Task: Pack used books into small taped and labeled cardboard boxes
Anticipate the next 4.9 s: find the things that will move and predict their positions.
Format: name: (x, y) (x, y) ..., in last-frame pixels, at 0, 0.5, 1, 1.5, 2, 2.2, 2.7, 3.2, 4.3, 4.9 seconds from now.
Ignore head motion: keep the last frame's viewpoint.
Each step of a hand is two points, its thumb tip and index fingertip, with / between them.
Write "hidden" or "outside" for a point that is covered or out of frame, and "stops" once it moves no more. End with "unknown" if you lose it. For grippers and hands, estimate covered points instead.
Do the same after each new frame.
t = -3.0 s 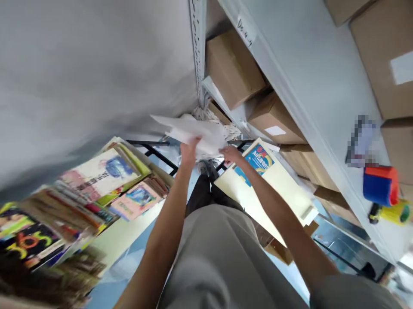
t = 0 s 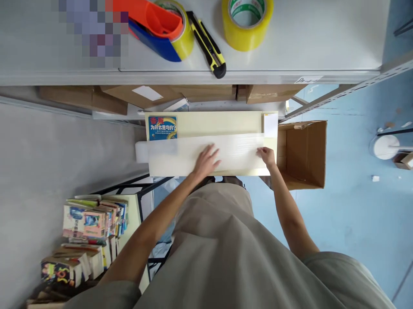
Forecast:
white foam wrapping sheet: (210, 155) (199, 157) (190, 159) (194, 158) (199, 158) (167, 157) (197, 156) (201, 156) stops
blue children's book: (163, 134) (163, 134) (163, 134) (166, 135) (179, 127) (211, 133) (226, 153) (229, 153) stops
left hand: (219, 161)/(218, 150) (188, 165)/(178, 152) (159, 145)/(157, 137) (159, 135)/(153, 135) (179, 132)/(178, 130) (197, 139)/(194, 137) (219, 152)/(217, 151) (222, 152)/(220, 152) (227, 154)/(217, 149) (234, 158)/(228, 152)
right hand: (256, 148)/(257, 151) (239, 148)/(241, 146) (172, 155)/(175, 151) (176, 158)/(178, 154) (218, 166)/(216, 160) (232, 160)/(232, 152) (258, 156)/(257, 150) (259, 151)/(258, 156) (241, 148)/(244, 147) (237, 146)/(241, 151)

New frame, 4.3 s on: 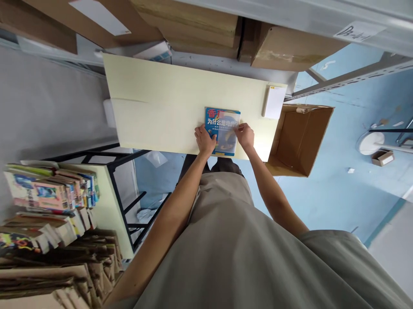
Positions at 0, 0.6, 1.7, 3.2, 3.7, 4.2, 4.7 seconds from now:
white foam wrapping sheet: (184, 129) (182, 127) (143, 125) (137, 135) (137, 135) (137, 135) (134, 133)
blue children's book: (222, 132) (222, 131) (192, 131) stops
yellow and black utility knife: outside outside outside outside outside (208, 124) (185, 130)
left hand: (217, 132)/(207, 124) (225, 138)/(219, 130) (188, 146)/(187, 142) (177, 81)/(182, 74) (159, 56)/(165, 43) (170, 139)/(171, 125) (171, 134)/(176, 119)
right hand: (235, 128)/(238, 127) (230, 124)/(235, 131) (186, 122)/(188, 111) (203, 66)/(211, 40) outside (205, 129)/(211, 121) (180, 137)/(187, 133)

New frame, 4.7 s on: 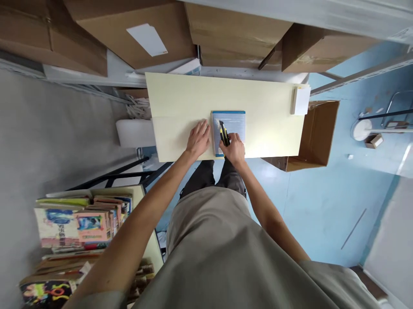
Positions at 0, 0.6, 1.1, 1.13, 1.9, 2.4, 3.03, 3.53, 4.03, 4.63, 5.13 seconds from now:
white foam wrapping sheet: (197, 139) (192, 138) (191, 139) (191, 139) (193, 141) (198, 139) (239, 137) (239, 137) (231, 132) (241, 134) (283, 99)
blue children's book: (230, 130) (230, 130) (230, 130) (230, 130) (230, 130) (230, 130) (230, 130) (230, 130) (228, 133) (240, 134) (274, 100)
yellow and black utility knife: (224, 134) (213, 123) (210, 124) (210, 124) (213, 143) (224, 164) outside outside outside stops
left hand: (207, 141)/(211, 126) (203, 133)/(209, 122) (202, 133)/(208, 122) (201, 133)/(208, 122) (202, 133)/(208, 123) (204, 133)/(208, 123) (307, 47)/(327, 19) (233, 101)/(233, 90) (218, 139)/(214, 134) (233, 135)/(226, 133) (243, 100)/(230, 108)
right hand: (222, 141)/(225, 136) (215, 130)/(215, 119) (212, 130)/(213, 118) (212, 130)/(213, 118) (217, 150)/(215, 139) (227, 170)/(224, 160) (335, 23)/outside outside (244, 135)/(242, 131) (242, 129)/(246, 129) (300, 100)/(282, 96)

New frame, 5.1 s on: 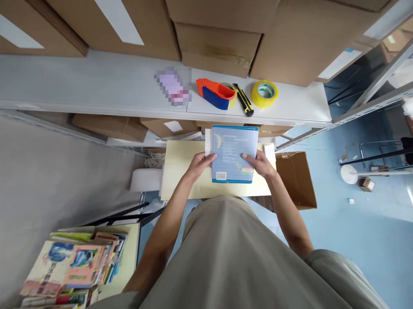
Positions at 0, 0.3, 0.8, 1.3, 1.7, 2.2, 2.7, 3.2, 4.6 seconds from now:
white foam wrapping sheet: (231, 154) (223, 149) (225, 150) (213, 161) (202, 163) (188, 169) (184, 160) stops
blue children's book: (234, 154) (225, 148) (222, 150) (210, 160) (200, 162) (189, 169) (185, 160) (179, 159) (181, 160)
left hand: (216, 155)/(213, 159) (213, 149)/(203, 160) (234, 174)/(232, 157) (205, 167)/(204, 163) (199, 168)/(195, 165) (186, 170)/(185, 169) (174, 167)/(175, 161) (167, 180)/(167, 174) outside
right hand: (243, 154)/(239, 152) (238, 147)/(240, 139) (230, 151)/(230, 162) (229, 152)/(224, 163) (219, 151)/(220, 146) (197, 161)/(207, 158) (193, 157)/(195, 157) (194, 161)/(196, 157) outside

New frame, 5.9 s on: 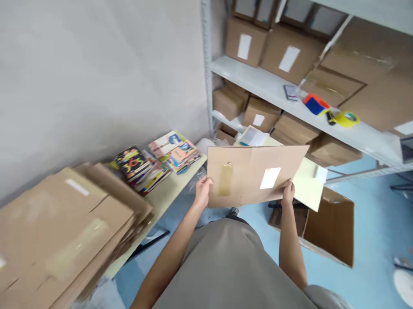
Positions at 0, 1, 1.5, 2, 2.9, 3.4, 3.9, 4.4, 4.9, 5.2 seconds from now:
small cardboard box: (252, 174) (287, 168) (282, 167) (284, 161) (282, 159) (283, 159) (285, 158) (287, 157) (283, 159) (283, 160)
left hand: (211, 180)/(210, 183) (275, 137)/(276, 141) (274, 140)/(270, 147) (288, 137)/(279, 138) (286, 143)/(288, 130) (287, 136)/(279, 133) (286, 139)/(280, 137) (286, 139)/(291, 127) (284, 135)/(277, 133) (282, 138)/(277, 134)
right hand: (291, 176)/(285, 177) (311, 168)/(309, 173) (324, 158)/(316, 164) (332, 152)/(317, 156) (327, 156)/(314, 157) (319, 152)/(312, 156) (323, 159)/(320, 160) (318, 155)/(328, 147) (318, 153)/(316, 157) (315, 154)/(317, 157)

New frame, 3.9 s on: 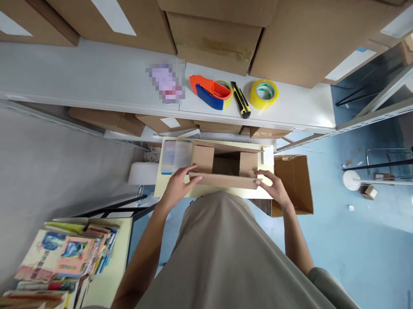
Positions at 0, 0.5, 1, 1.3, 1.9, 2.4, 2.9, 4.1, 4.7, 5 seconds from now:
orange and blue tape dispenser: (211, 92) (211, 92) (211, 92) (211, 92) (211, 92) (209, 88) (199, 143) (180, 171) (185, 170) (188, 169)
left hand: (201, 176)/(197, 165) (205, 169)/(202, 148) (201, 159)/(195, 152) (202, 161)/(195, 154) (203, 146)/(200, 133) (205, 116)/(207, 106) (195, 166)/(196, 163) (172, 163)/(180, 168) (191, 165)/(195, 170) (197, 162)/(200, 168)
right hand: (255, 182)/(255, 173) (250, 172)/(260, 151) (250, 166)/(252, 164) (248, 164)/(253, 163) (242, 148)/(242, 140) (212, 102)/(214, 91) (191, 161)/(201, 148) (175, 179)/(198, 177) (179, 177)/(203, 178) (182, 174)/(206, 175)

